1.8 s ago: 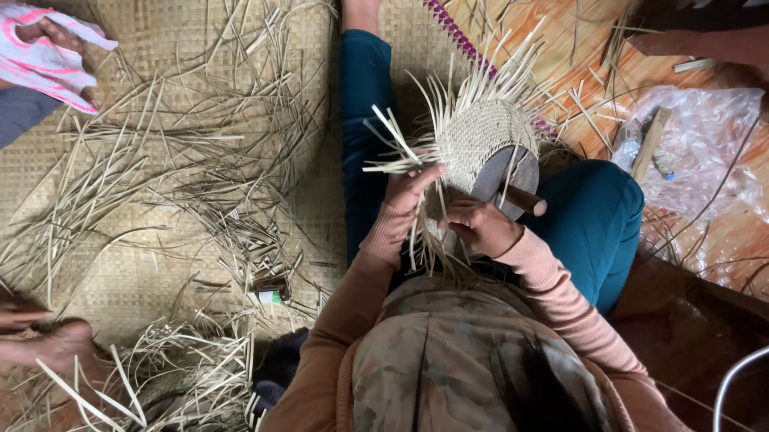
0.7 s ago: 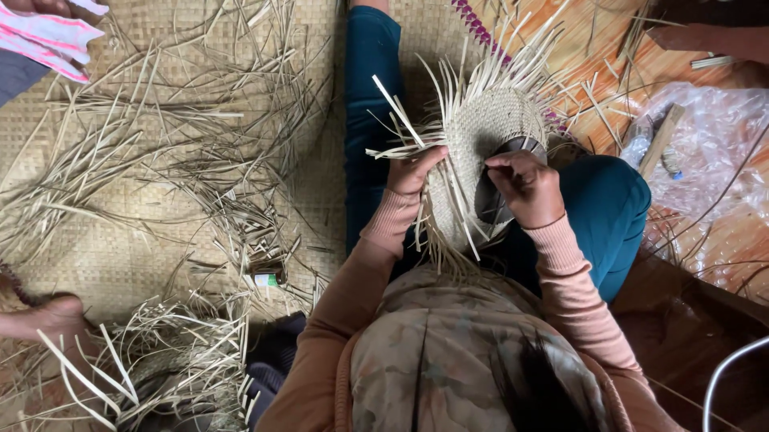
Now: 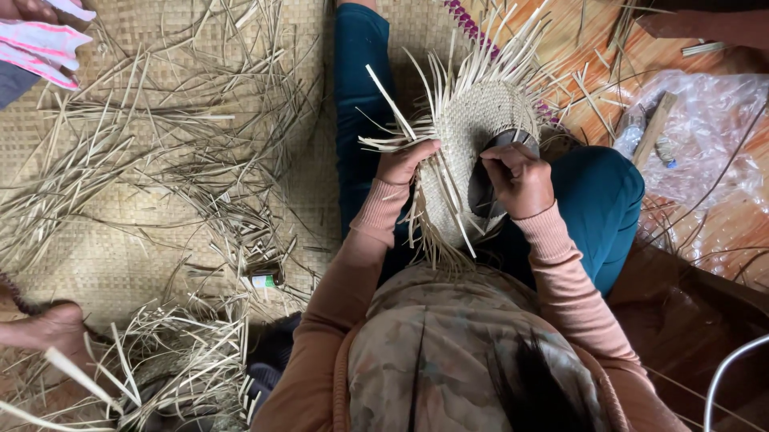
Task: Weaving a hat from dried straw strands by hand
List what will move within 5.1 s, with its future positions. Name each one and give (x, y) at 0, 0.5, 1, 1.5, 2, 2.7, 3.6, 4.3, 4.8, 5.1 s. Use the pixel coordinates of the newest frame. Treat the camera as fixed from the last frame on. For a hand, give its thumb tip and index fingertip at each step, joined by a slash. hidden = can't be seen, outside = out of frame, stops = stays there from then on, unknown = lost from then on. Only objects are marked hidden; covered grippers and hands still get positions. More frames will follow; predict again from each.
left hand: (438, 150)/(423, 128) (437, 149)/(423, 126) (441, 151)/(435, 136) (444, 158)/(434, 146) (440, 160)/(437, 146) (437, 150)/(430, 141) (439, 152)/(431, 137) (447, 158)/(446, 140) (439, 156)/(437, 150) (436, 152)/(432, 144)
right hand: (487, 161)/(487, 162) (486, 164)/(486, 161) (486, 169)/(485, 163) (489, 168)/(487, 163) (486, 169)/(486, 164) (489, 170)/(489, 164) (489, 171)/(489, 165) (464, 138)/(458, 137) (519, 132)/(516, 126) (508, 148)/(507, 142)

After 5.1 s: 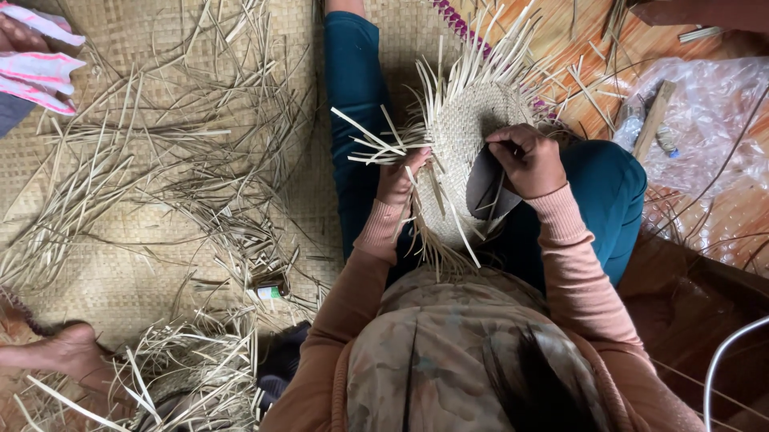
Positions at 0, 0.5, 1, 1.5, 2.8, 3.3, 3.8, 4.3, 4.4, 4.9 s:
left hand: (424, 157)/(421, 149) (428, 156)/(422, 145) (423, 169)/(419, 154) (412, 160)/(407, 145) (423, 161)/(416, 144) (424, 165)/(417, 156) (412, 156)/(415, 155) (416, 158)/(417, 155) (418, 158)/(418, 156) (419, 161)/(416, 165)
right hand: (493, 149)/(492, 143) (492, 148)/(491, 144) (451, 126)/(445, 119) (417, 109)/(422, 108) (457, 65)/(460, 47) (449, 196)/(433, 193) (467, 181)/(473, 156) (453, 190)/(452, 175) (438, 200)/(441, 187) (443, 204)/(451, 189)

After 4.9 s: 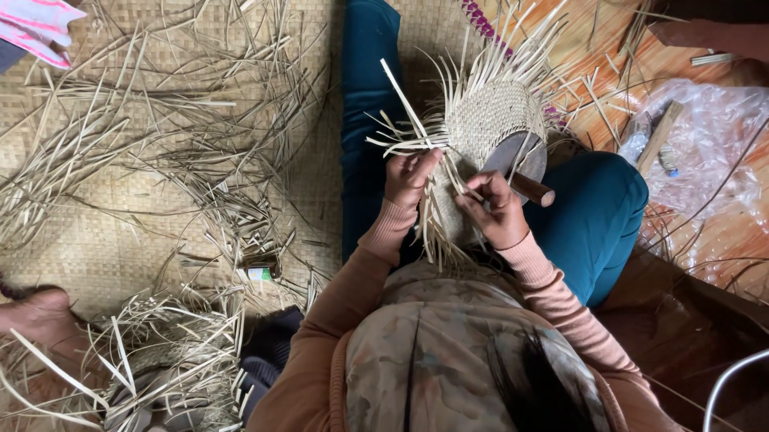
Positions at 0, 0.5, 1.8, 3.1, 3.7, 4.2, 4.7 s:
left hand: (435, 155)/(431, 159) (428, 147)/(430, 151) (418, 182)/(427, 167) (434, 165)/(429, 160) (417, 159)/(417, 149) (422, 159)/(422, 156) (422, 163)/(421, 158)
right hand: (456, 201)/(465, 187) (463, 196)/(470, 174) (460, 165)/(464, 141) (459, 161)/(469, 151) (465, 163)/(480, 157) (461, 165)/(468, 157) (470, 160)/(476, 149)

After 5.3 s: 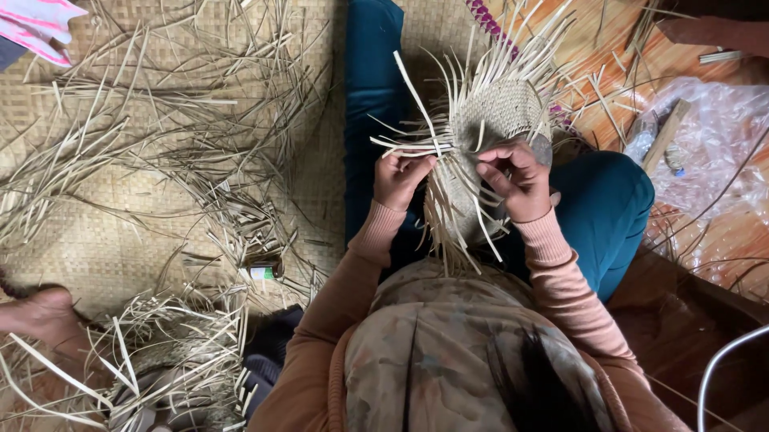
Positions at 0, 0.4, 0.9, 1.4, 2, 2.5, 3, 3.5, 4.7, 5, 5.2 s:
left hand: (436, 159)/(428, 154) (443, 161)/(432, 151) (441, 165)/(434, 157) (432, 163)/(432, 161) (453, 160)/(448, 166) (442, 146)/(442, 147) (441, 157)/(443, 158) (438, 155)/(440, 151) (434, 159)/(411, 144) (416, 177)/(409, 176) (447, 190)/(454, 166)
right hand: (479, 166)/(484, 157) (466, 179)/(469, 160) (462, 168)/(461, 153) (448, 171)/(444, 167) (455, 155)/(457, 150) (470, 178)/(457, 176) (461, 173)/(455, 163) (451, 166)/(445, 164) (522, 155)/(528, 152) (513, 167)/(526, 164) (525, 154)/(536, 156)

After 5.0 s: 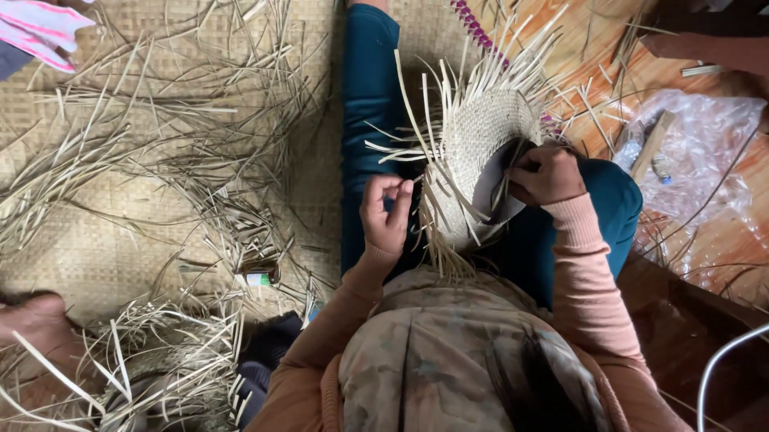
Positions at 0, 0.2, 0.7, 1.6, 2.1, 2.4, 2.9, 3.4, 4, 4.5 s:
left hand: (412, 184)/(405, 183) (443, 197)/(450, 173) (408, 174)/(415, 162) (429, 169)/(424, 167) (426, 170)/(424, 168) (410, 162)/(409, 158) (458, 181)/(456, 175) (399, 165)/(402, 160) (436, 161)/(429, 168) (446, 158)/(439, 145)
right hand: (507, 174)/(520, 170) (518, 162)/(529, 163) (444, 156)/(441, 155) (456, 161)/(456, 154) (489, 155)/(498, 142) (490, 159)/(497, 158) (470, 197)/(477, 192) (509, 168)/(511, 173) (502, 170)/(511, 167) (499, 178)/(517, 166)

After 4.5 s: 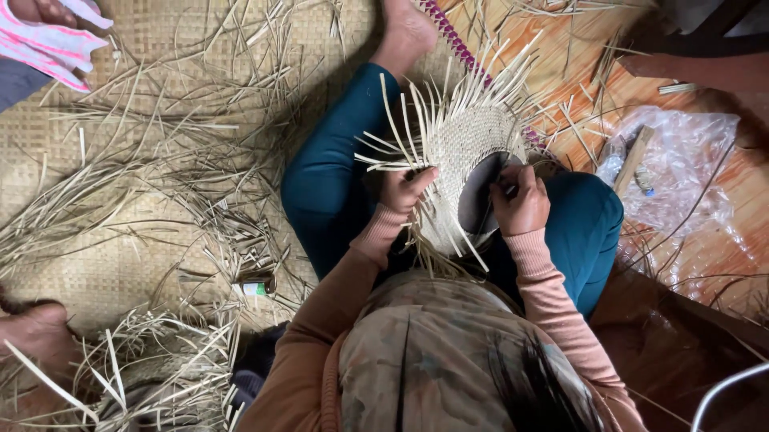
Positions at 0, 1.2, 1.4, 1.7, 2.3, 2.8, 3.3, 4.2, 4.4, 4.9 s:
partly woven straw hat on a wooden mold: (476, 175) (469, 159) (466, 159) (463, 159) (465, 160) (467, 163) (462, 163) (456, 161) stops
left hand: (439, 170)/(432, 157) (430, 172)/(420, 154) (428, 171)/(417, 152) (438, 183)/(429, 169) (421, 166)/(421, 167) (423, 179)/(421, 173) (419, 164)/(418, 159) (409, 178)/(408, 165) (415, 178)/(411, 168) (411, 161)/(409, 166)
right hand: (491, 190)/(507, 178) (487, 182)/(492, 175) (487, 182)/(488, 174) (482, 182)/(484, 172) (459, 176)/(461, 166) (418, 166)/(428, 150) (422, 161)/(433, 154) (431, 162)/(441, 154) (418, 174)/(419, 160) (414, 175)/(414, 165)

